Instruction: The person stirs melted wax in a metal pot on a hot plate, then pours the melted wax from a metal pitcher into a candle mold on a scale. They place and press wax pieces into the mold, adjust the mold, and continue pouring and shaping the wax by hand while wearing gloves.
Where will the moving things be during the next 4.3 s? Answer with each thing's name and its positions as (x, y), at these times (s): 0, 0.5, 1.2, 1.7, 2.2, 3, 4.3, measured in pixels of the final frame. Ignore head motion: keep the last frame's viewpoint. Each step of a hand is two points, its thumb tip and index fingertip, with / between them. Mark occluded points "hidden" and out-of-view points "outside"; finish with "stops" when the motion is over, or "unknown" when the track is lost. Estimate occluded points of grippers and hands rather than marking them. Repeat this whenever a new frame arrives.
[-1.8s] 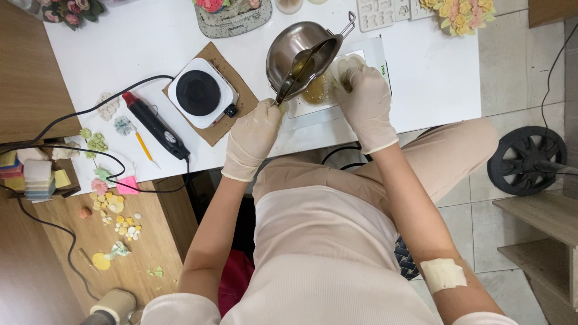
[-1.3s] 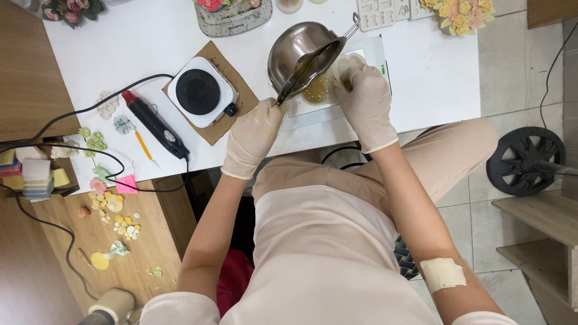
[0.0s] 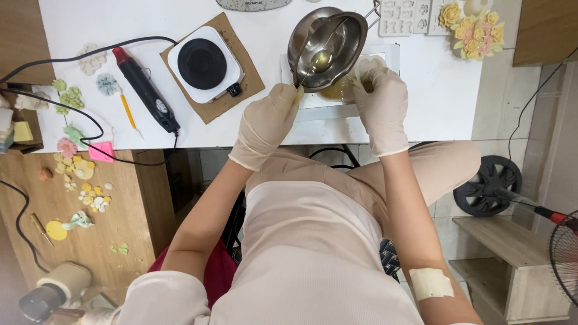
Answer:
steel melting pot: (326, 50) (318, 45) (303, 36) (295, 34) (280, 38) (200, 62) (205, 60)
gold stirring spoon: (321, 52) (310, 45) (297, 37) (284, 36) (268, 40) (192, 67) (212, 74)
left hand: (302, 94)/(289, 99) (295, 94)/(286, 95) (287, 85)/(278, 86) (278, 82)/(269, 87) (266, 76)/(262, 90) (205, 94)/(207, 105) (280, 111)/(229, 70)

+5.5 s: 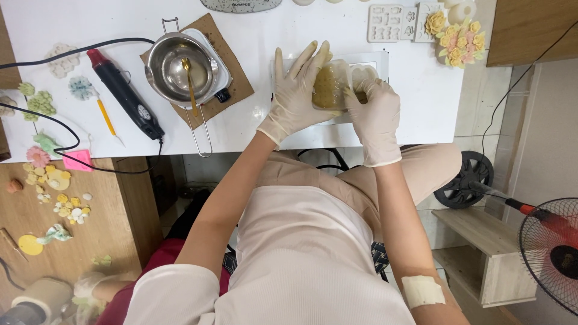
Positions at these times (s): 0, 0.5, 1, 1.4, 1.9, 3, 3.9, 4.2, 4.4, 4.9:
right hand: (347, 91)/(356, 90) (346, 91)/(357, 92) (347, 91)/(357, 92) (347, 91)/(356, 91) (348, 92)/(357, 92) (350, 90)/(359, 90) (348, 87)/(356, 73) (345, 90)/(354, 75) (344, 91)/(352, 84) (348, 88)/(354, 72)

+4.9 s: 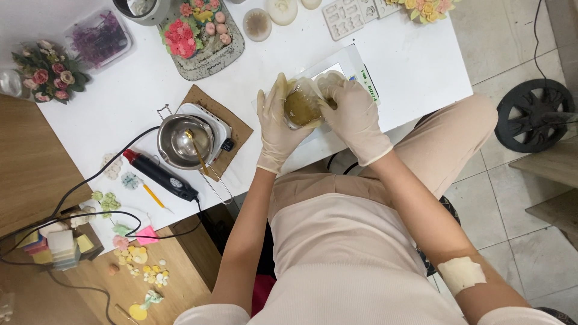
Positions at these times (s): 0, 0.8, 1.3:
right hand: (321, 104)/(322, 88) (323, 104)/(333, 101) (324, 105)/(331, 100)

